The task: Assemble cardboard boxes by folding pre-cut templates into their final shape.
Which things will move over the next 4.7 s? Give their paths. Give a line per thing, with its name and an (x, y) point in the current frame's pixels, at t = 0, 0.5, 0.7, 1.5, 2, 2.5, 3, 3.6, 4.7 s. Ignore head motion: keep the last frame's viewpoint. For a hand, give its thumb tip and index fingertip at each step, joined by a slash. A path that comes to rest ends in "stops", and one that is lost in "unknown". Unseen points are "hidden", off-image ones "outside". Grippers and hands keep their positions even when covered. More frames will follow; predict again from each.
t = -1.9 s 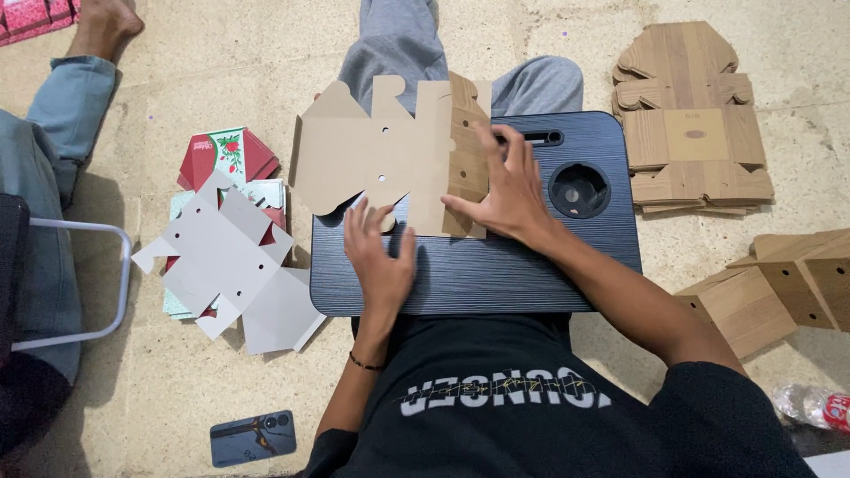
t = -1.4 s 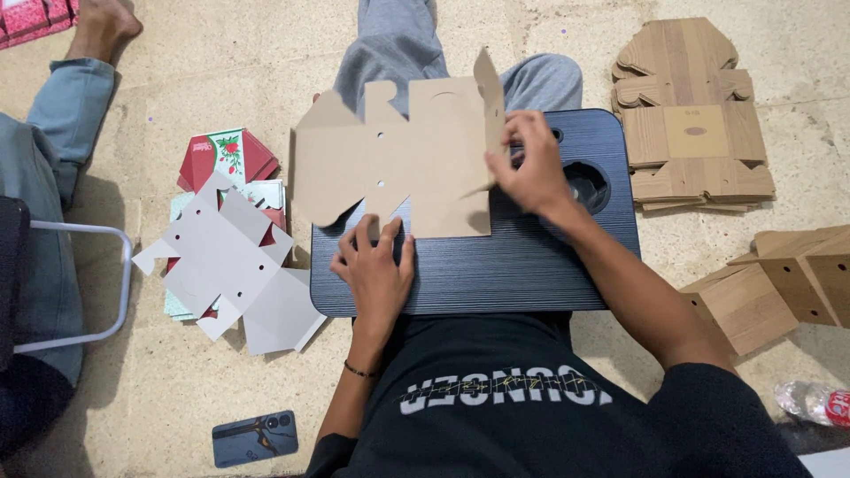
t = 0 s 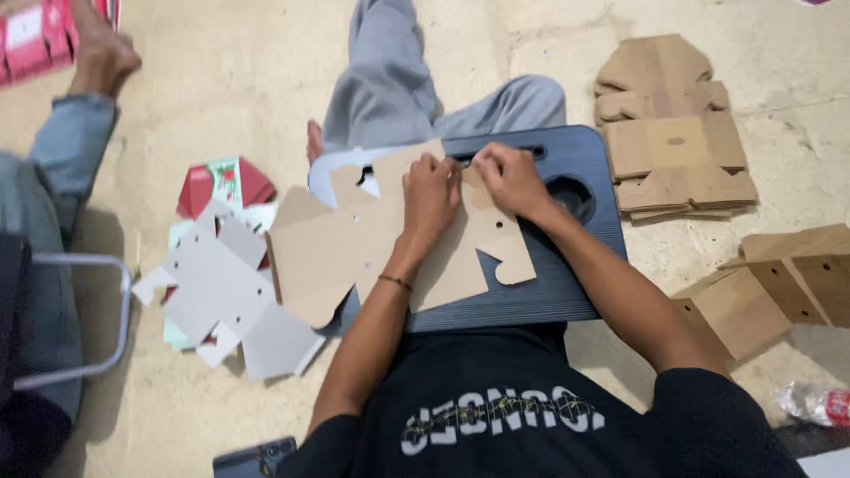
brown wood-grain cardboard box template: (398, 232) (394, 223) (394, 224) (393, 230) (394, 229) (401, 214) (396, 218) (395, 219) (407, 230)
left hand: (454, 162)/(453, 163) (456, 161)/(455, 158) (456, 158)/(457, 158) (448, 157)/(445, 162) (458, 159)/(458, 161) (392, 141)/(393, 133) (461, 151)/(461, 147) (445, 155)/(450, 151) (413, 151)/(410, 143)

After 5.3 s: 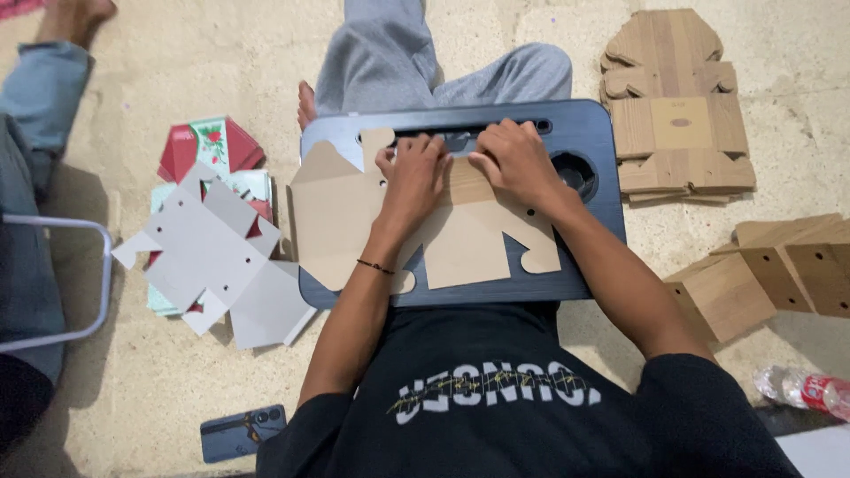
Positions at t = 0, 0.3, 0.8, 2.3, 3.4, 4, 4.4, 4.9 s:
brown wood-grain cardboard box template: (420, 216) (422, 212) (415, 216) (409, 226) (401, 224) (411, 219) (411, 221) (414, 206)
left hand: (445, 155)/(442, 158) (449, 158)/(447, 160) (444, 162)/(444, 160) (469, 152)/(467, 154) (465, 148)/(457, 154) (458, 147)/(458, 147) (449, 155)/(450, 153) (446, 154)/(445, 151)
right hand: (467, 151)/(480, 156) (467, 150)/(483, 160) (466, 153)/(481, 162) (478, 139)/(487, 149) (473, 136)/(498, 156) (486, 116)/(495, 140) (486, 119)/(494, 136) (472, 142)/(483, 150)

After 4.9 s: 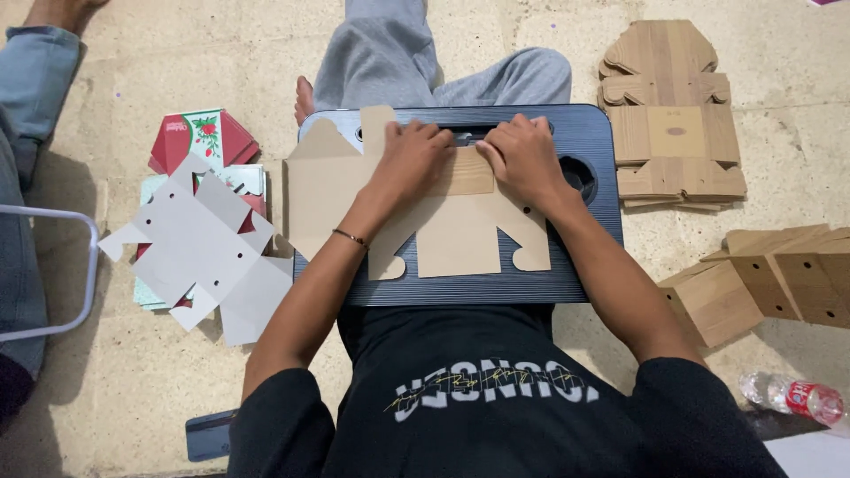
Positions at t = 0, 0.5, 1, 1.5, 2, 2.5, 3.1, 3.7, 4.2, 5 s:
brown wood-grain cardboard box template: (416, 204) (417, 199) (412, 206) (413, 211) (413, 210) (407, 202) (417, 199) (434, 195) (443, 187) (459, 183)
left hand: (449, 155)/(448, 151) (427, 142)/(423, 139) (435, 153)/(426, 151) (436, 157)/(427, 161) (422, 162)/(426, 154) (402, 151)/(404, 145) (412, 136)/(386, 101) (409, 128)/(377, 82) (405, 149)/(410, 139) (423, 137)/(421, 139)
right hand: (476, 143)/(486, 152) (471, 138)/(482, 145) (450, 147)/(463, 156) (450, 151)/(466, 162) (455, 148)/(467, 161) (464, 136)/(487, 148) (440, 147)/(459, 151) (454, 137)/(475, 138) (461, 126)/(481, 133) (430, 136)/(441, 133)

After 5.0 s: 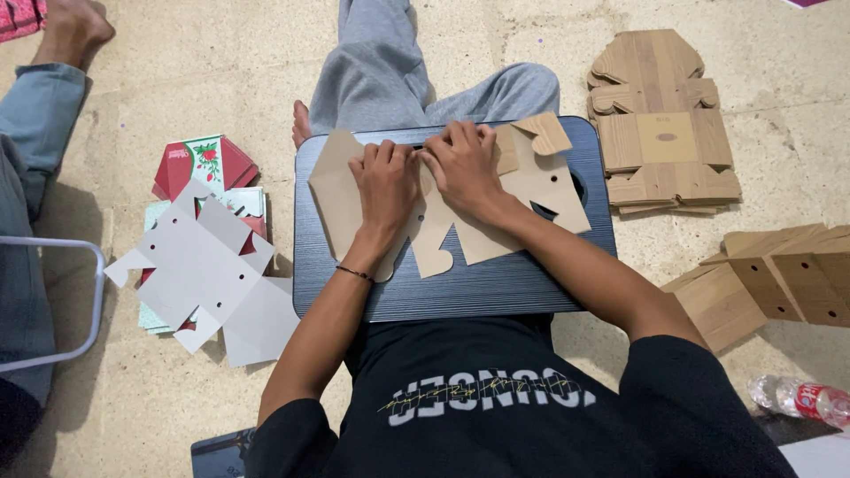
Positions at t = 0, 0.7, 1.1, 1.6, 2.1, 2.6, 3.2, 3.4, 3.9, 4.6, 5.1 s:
brown wood-grain cardboard box template: (450, 199) (456, 203) (461, 207) (459, 212) (463, 210) (468, 203) (480, 197) (483, 191) (499, 206) stops
left hand: (413, 157)/(411, 158) (407, 164)/(402, 167) (406, 167)/(404, 170) (414, 173)/(411, 177) (414, 168)/(405, 158) (369, 153)/(367, 134) (387, 152)/(383, 172) (393, 166)/(387, 162) (398, 173)/(398, 173) (395, 173)/(386, 182) (410, 180)/(406, 185)
right hand: (419, 155)/(430, 152) (428, 156)/(433, 160) (434, 161)/(437, 163) (425, 166)/(432, 169) (429, 163)/(431, 165) (437, 150)/(438, 152) (447, 148)/(459, 145) (449, 143)/(461, 142) (424, 168)/(436, 174) (420, 171)/(428, 177) (414, 178)/(426, 183)

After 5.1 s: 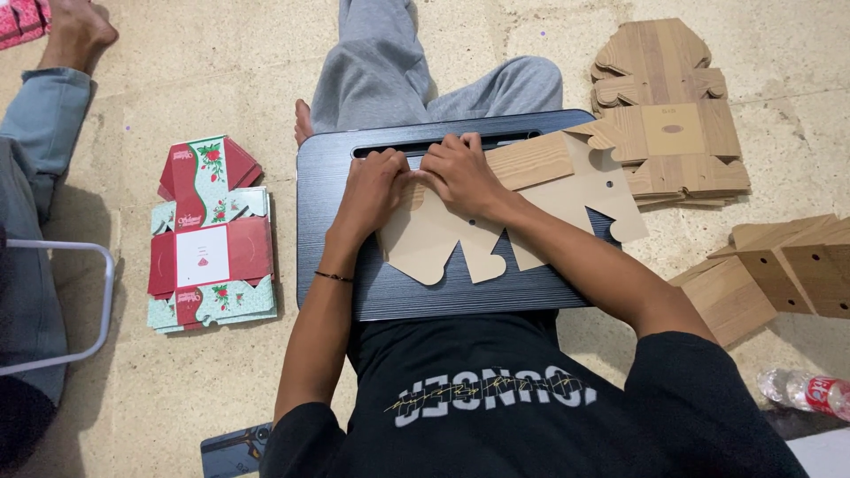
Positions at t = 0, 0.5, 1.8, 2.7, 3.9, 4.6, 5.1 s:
brown wood-grain cardboard box template: (501, 203) (502, 204) (393, 200) (372, 201) stops
left hand: (411, 174)/(407, 179) (396, 171)/(391, 181) (387, 196)/(378, 179) (435, 233)/(427, 210) (476, 239)/(469, 202) (480, 248)/(465, 203) (482, 254)/(465, 205)
right hand: (415, 172)/(427, 177) (418, 168)/(429, 177) (505, 253)/(490, 199) (483, 170)/(480, 162) (474, 201)/(488, 153) (474, 202)/(491, 156) (472, 202)/(485, 161)

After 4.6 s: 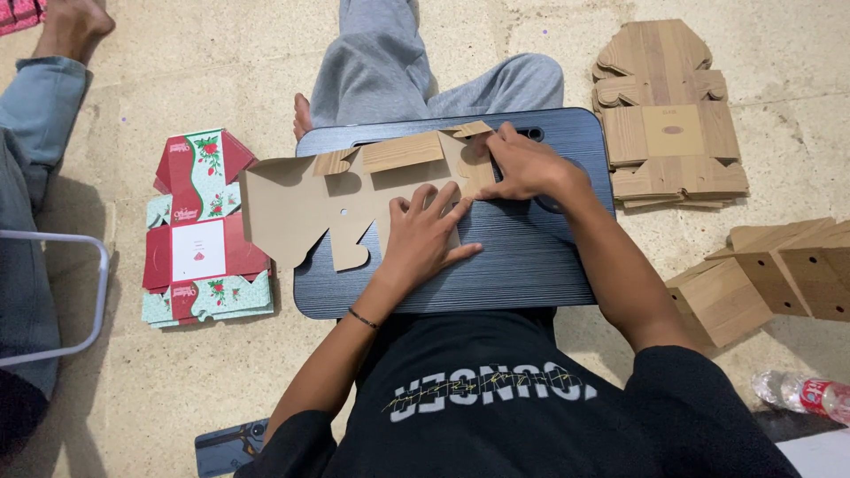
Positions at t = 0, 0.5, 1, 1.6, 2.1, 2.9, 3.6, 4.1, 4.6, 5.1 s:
brown wood-grain cardboard box template: (372, 199) (371, 199) (372, 199) (381, 197) (380, 221) (386, 217) (385, 211) stops
left hand: (481, 246)/(467, 201) (483, 252)/(467, 203) (469, 253)/(455, 205) (451, 282)/(439, 216) (420, 226)/(413, 202) (438, 226)/(437, 210) (420, 249)/(421, 234) (436, 245)/(433, 231) (404, 251)/(400, 238) (412, 249)/(409, 237)
right hand: (475, 200)/(493, 154) (474, 199)/(487, 159) (483, 196)/(489, 154) (484, 167)/(487, 182) (488, 190)/(482, 175) (445, 212)/(448, 197) (456, 222)/(441, 197) (439, 228)/(441, 197) (455, 224)/(448, 200) (455, 225)/(451, 196)

